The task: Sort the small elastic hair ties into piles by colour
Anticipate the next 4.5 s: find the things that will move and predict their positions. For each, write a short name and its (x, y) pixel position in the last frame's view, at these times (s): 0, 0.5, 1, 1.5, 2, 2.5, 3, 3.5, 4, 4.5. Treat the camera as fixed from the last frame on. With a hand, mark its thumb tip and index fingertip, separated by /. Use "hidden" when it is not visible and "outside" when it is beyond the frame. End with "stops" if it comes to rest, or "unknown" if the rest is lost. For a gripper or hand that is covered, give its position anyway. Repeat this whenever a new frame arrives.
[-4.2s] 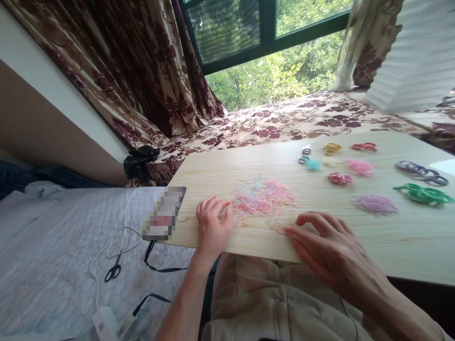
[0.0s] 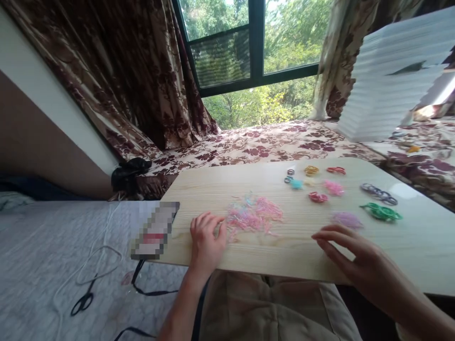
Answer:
small lilac elastic hair tie: (274, 234) (274, 234) (275, 235) (279, 233) (285, 231) (295, 229) (357, 219) (357, 222) hidden hidden
right hand: (320, 238)/(313, 240) (292, 237)/(287, 240) (282, 233)/(278, 236) (282, 231)/(280, 239) (287, 228)/(288, 239) (299, 227)/(298, 238) (362, 218)/(357, 223) (361, 220)/(355, 225) (365, 221)/(356, 222) (327, 236)/(316, 229)

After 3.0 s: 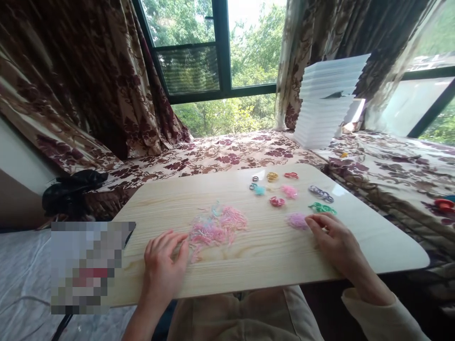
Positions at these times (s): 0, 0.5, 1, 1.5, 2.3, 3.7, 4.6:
right hand: (308, 217)/(306, 222) (307, 219)/(305, 224) (310, 219)/(305, 221) (281, 240)/(273, 233) (259, 231)/(250, 226) (257, 234)/(248, 232) (259, 228)/(255, 227)

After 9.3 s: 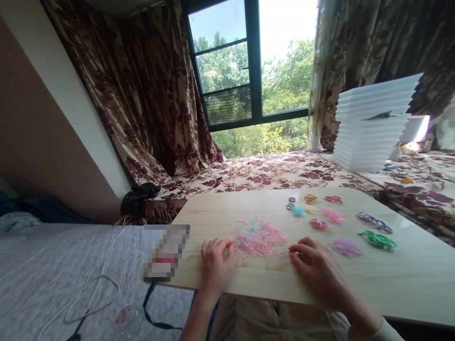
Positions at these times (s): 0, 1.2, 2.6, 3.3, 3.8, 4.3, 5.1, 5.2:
left hand: (229, 245)/(235, 245) (229, 245)/(235, 245) (230, 245)/(235, 243) (233, 245)/(233, 235) stops

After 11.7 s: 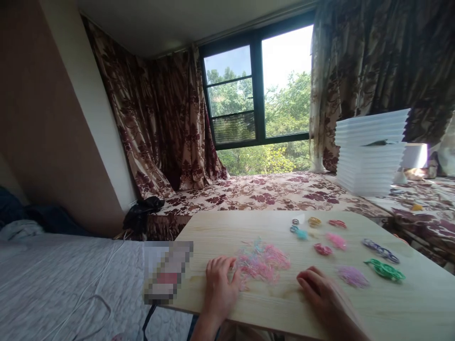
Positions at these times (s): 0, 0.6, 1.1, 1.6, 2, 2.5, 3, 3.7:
small translucent purple elastic hair tie: (298, 278) (296, 277) (317, 281) (337, 288) (360, 262) (358, 287) (366, 294) (357, 289)
right hand: (297, 276)/(298, 287) (297, 277)/(298, 288) (316, 279)/(313, 287) (339, 279)/(338, 293) (362, 258)/(364, 266) (360, 285)/(361, 296) (374, 297)/(366, 297) (362, 287)/(364, 300)

